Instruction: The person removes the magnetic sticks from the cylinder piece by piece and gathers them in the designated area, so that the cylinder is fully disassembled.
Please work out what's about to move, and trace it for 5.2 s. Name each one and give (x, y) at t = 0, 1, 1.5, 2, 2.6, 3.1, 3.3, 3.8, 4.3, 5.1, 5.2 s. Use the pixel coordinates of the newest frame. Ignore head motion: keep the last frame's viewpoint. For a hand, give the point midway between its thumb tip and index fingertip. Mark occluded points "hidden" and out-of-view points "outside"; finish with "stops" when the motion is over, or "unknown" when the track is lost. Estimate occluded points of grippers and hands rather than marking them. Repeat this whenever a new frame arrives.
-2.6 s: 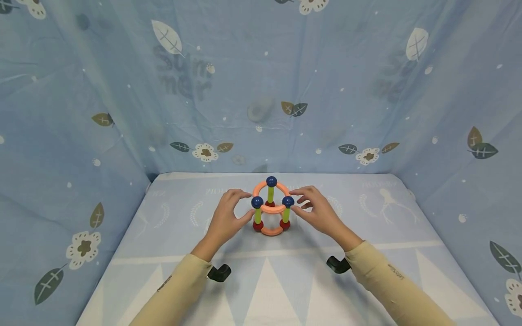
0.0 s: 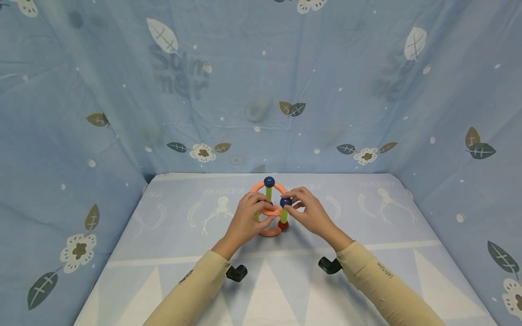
left hand: (273, 214) (271, 213) (264, 201) (251, 200) (246, 209) (250, 221) (251, 224) (252, 226) (256, 228) (261, 229) (261, 229)
right hand: (281, 203) (280, 203) (285, 200) (290, 206) (288, 217) (284, 224) (283, 225) (282, 224) (284, 219) (284, 212) (284, 212)

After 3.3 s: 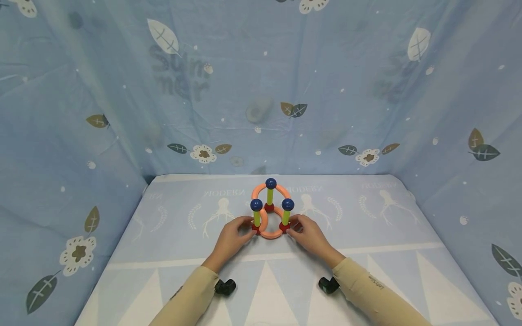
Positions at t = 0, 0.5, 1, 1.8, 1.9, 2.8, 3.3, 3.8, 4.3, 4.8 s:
curved orange magnetic stick: (265, 218) (266, 218) (269, 219) (277, 217) (277, 217) (283, 216) stops
curved orange magnetic stick: (258, 189) (257, 189) (254, 191) (253, 196) (253, 196) (257, 202) (256, 201) stops
left hand: (252, 226) (253, 228) (257, 230) (262, 231) (262, 231) (266, 233) (267, 233) (262, 229) (250, 218) (246, 206)
right hand: (284, 227) (284, 226) (285, 221) (285, 214) (286, 214) (284, 210) (284, 209) (286, 211) (287, 212) (285, 209)

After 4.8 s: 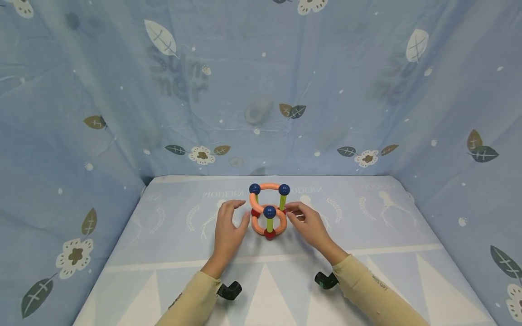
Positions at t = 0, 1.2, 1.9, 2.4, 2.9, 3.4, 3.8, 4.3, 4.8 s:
left hand: (245, 208) (271, 212) stops

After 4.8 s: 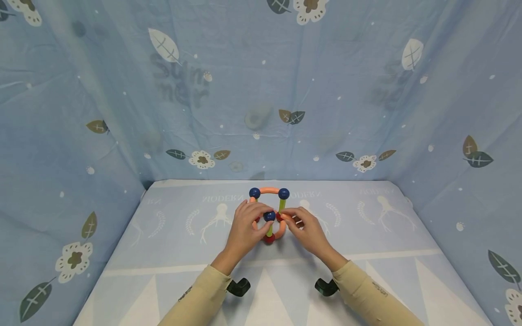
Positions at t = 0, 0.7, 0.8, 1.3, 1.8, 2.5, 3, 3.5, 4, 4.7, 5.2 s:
curved orange magnetic stick: (288, 218) (310, 221) (312, 221) (322, 221) (324, 221) stops
left hand: (271, 216) (271, 216) (271, 216) (271, 216) (271, 216) (271, 216) (271, 216) (270, 215) (256, 207) (243, 210) (246, 220)
right hand: (281, 217) (303, 219) (306, 219) (314, 219) (318, 219) (321, 219) (317, 216) (311, 218) (303, 222) (294, 226) (288, 226)

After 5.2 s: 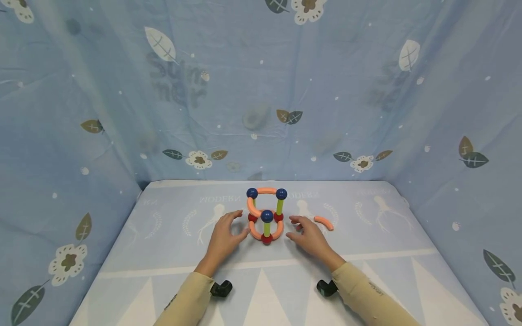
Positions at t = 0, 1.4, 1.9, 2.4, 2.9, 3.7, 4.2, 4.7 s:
curved orange magnetic stick: (253, 208) (254, 213) (254, 213) (254, 213) (255, 214) (258, 217) (262, 219) (265, 219)
left hand: (244, 220) (252, 226) (250, 226) (244, 220) (245, 222) (244, 229) (246, 235) (247, 239)
right hand: (286, 227) (275, 223) (276, 225) (272, 237) (269, 239) (272, 236) (276, 232) (277, 229)

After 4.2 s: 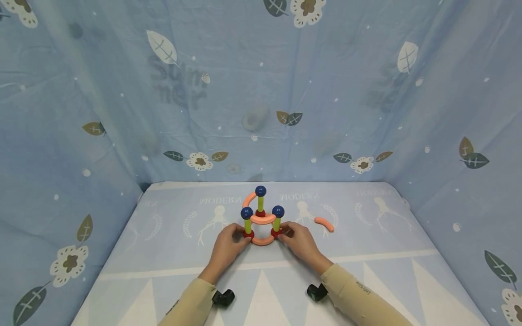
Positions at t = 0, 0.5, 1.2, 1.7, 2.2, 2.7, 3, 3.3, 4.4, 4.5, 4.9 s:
left hand: (246, 237) (248, 240) (247, 238) (239, 222) (253, 214) (267, 221) stops
right hand: (276, 233) (277, 230) (278, 230) (281, 221) (280, 209) (276, 209) stops

